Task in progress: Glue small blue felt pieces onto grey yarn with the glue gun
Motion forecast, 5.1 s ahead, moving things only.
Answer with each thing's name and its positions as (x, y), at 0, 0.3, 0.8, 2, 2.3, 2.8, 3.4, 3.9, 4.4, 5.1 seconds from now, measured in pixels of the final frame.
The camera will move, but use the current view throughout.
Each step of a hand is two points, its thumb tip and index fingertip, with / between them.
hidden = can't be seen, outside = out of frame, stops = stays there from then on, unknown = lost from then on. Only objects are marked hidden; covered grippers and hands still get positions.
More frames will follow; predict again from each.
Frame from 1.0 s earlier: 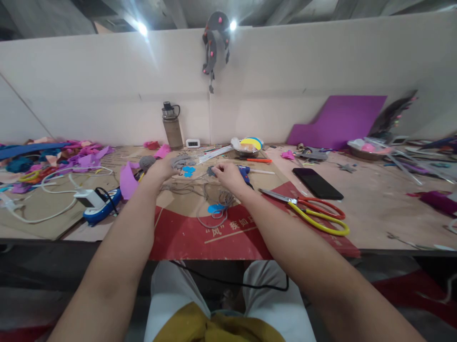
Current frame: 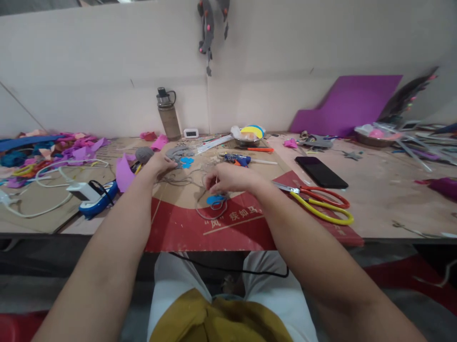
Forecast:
blue felt oval: (215, 199) (213, 202) (214, 199) (209, 200) (212, 205) (211, 209) (213, 246) (236, 197) (247, 186) (259, 175)
loose tangle of grey yarn: (205, 195) (205, 195) (205, 190) (201, 184) (206, 185) (202, 175) (181, 155) (181, 157) (179, 156) (167, 156)
right hand: (213, 192)/(209, 192) (214, 198)/(210, 197) (230, 197)/(221, 197) (216, 209)/(212, 203) (215, 215)/(213, 207) (213, 238)/(212, 212) (231, 263)/(215, 251) (242, 193)/(236, 195) (238, 166)/(235, 160) (195, 171)/(201, 162)

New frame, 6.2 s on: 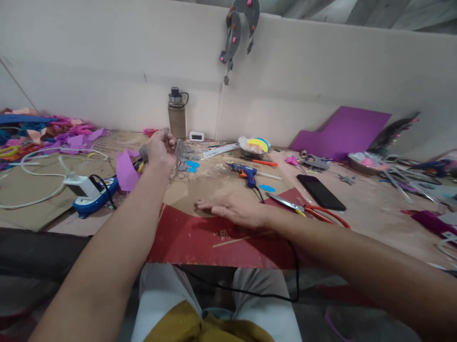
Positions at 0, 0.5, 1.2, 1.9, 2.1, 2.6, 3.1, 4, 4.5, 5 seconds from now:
loose tangle of grey yarn: (180, 160) (179, 159) (181, 159) (180, 161) (182, 160) (181, 160) (182, 161) (171, 176) stops
left hand: (167, 128)/(164, 130) (167, 131)/(162, 136) (169, 132)/(164, 135) (171, 131)/(167, 135) (172, 132)/(168, 134) (171, 131)/(169, 135) (172, 131)/(169, 135) (192, 153)/(191, 154) (199, 157)/(200, 158) (198, 158)/(199, 158)
right hand: (211, 209)/(197, 205) (197, 187)/(199, 175) (221, 161)/(218, 163) (223, 163)/(222, 166) (226, 171)/(225, 173) (220, 169)/(220, 171) (219, 172)/(217, 173) (220, 170)/(220, 170) (220, 172)/(218, 174) (222, 177)/(220, 176)

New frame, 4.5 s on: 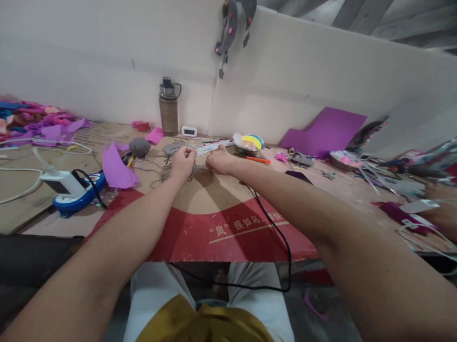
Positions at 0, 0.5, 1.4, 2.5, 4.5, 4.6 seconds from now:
left hand: (194, 153)/(194, 154) (192, 154)/(193, 154) (194, 154)/(194, 155) (194, 155)/(195, 156) (201, 160)/(199, 163) (201, 160)/(199, 163)

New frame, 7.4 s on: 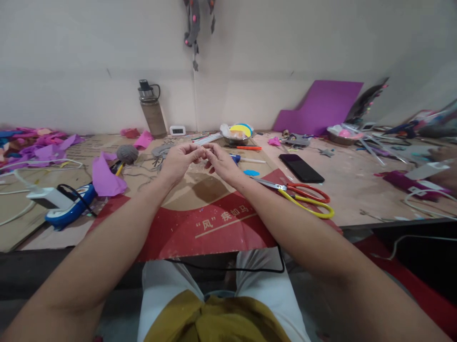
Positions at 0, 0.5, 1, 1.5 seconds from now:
left hand: (205, 150)/(203, 155) (185, 131)/(185, 144) (172, 127)/(176, 137) (162, 125)/(169, 135)
right hand: (205, 151)/(202, 147) (201, 163)/(199, 163) (199, 192)/(198, 176) (187, 194)/(187, 180)

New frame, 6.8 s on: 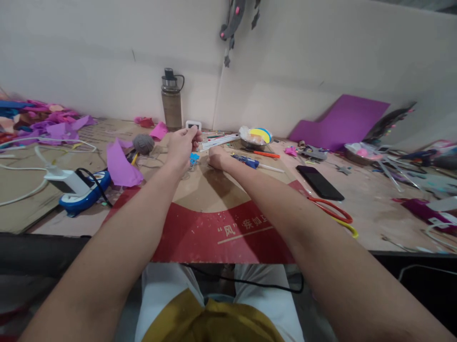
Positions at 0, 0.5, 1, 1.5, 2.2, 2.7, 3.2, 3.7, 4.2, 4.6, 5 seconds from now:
left hand: (196, 125)/(199, 134) (197, 123)/(199, 133) (200, 126)/(201, 136) (202, 126)/(201, 136) (202, 127)/(204, 137) (203, 146)/(205, 153) (203, 149)/(204, 156) (202, 149)/(203, 156) (202, 148)/(202, 155) (199, 148)/(200, 154) (198, 146)/(199, 153)
right hand: (209, 161)/(209, 161) (211, 157)/(208, 157) (210, 158)/(209, 159) (221, 176)/(210, 178) (217, 164)/(217, 165) (220, 162)/(218, 165) (216, 166)/(218, 166) (220, 178)/(207, 173) (206, 191)/(204, 175) (201, 186)/(201, 172) (203, 173)/(205, 160)

